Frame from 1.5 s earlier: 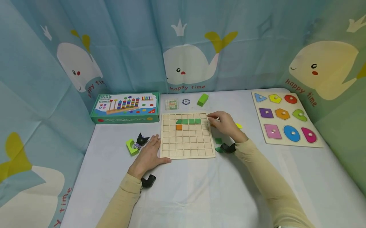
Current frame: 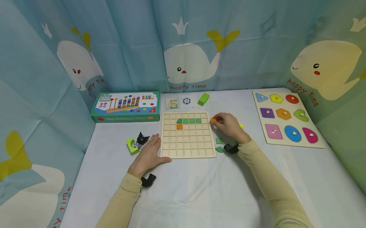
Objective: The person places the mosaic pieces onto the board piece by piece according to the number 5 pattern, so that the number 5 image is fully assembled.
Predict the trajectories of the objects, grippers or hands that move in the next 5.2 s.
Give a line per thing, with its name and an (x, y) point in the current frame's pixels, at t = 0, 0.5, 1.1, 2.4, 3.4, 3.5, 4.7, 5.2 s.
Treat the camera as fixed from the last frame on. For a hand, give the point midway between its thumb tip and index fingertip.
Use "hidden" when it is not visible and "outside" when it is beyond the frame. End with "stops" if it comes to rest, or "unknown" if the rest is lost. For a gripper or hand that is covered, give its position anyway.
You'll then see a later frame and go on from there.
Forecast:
orange square tile: (213, 120) (206, 120) (196, 123) (180, 131) stops
right hand: (220, 121) (213, 120) (202, 124) (187, 132) (186, 133) (186, 133) (219, 119) (229, 123)

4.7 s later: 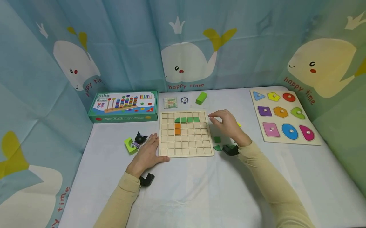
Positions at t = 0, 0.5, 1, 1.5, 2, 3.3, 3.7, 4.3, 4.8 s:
orange square tile: hidden hidden (221, 125) (219, 124) (212, 122) (186, 130) stops
right hand: (216, 118) (226, 122) (229, 126) (227, 125) (220, 123) (193, 130) (192, 131) (191, 132) (194, 130)

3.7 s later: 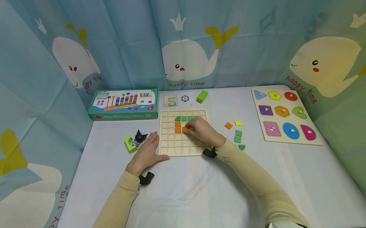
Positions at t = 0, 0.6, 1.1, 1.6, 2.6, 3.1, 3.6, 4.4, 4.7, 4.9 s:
orange square tile: (228, 126) (228, 126) (228, 126) (228, 126) (228, 125) (225, 124) (213, 122) (197, 125) (194, 127) (193, 128)
right hand: (193, 130) (191, 131) (194, 129) (217, 121) (236, 126) (232, 125) (221, 123) (204, 126) (201, 128) (199, 129)

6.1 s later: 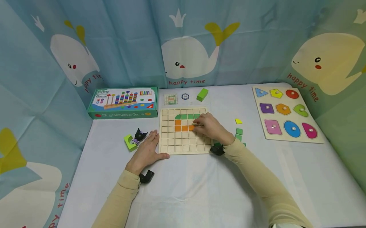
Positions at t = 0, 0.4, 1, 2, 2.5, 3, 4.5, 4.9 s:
yellow quarter-circle tile: (238, 121) (238, 121) (238, 121) (235, 118) (226, 114) (209, 119) (197, 127) (198, 128)
right hand: (201, 127) (223, 117) (245, 119) (243, 119) (232, 115) (215, 120) (203, 129) (209, 124)

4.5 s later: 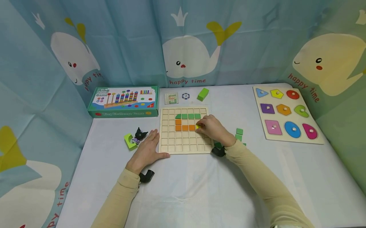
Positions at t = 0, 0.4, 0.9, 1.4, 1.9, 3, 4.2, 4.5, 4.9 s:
green square tile: (240, 131) (240, 131) (240, 131) (240, 131) (239, 131) (232, 123) (204, 131) (200, 133) (199, 134)
right hand: (203, 129) (210, 124) (226, 121) (246, 125) (248, 132) (240, 124) (212, 132) (208, 134) (207, 134)

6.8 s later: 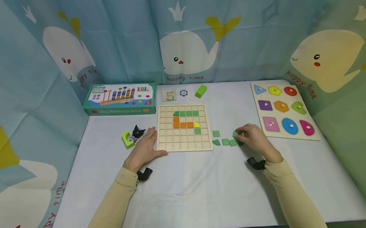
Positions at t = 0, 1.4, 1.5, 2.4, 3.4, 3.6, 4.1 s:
green square tile: (236, 134) (214, 130) (210, 131) (198, 137) stops
right hand: (243, 135) (220, 131) (217, 132) (205, 139) (205, 139) (210, 135) (234, 132)

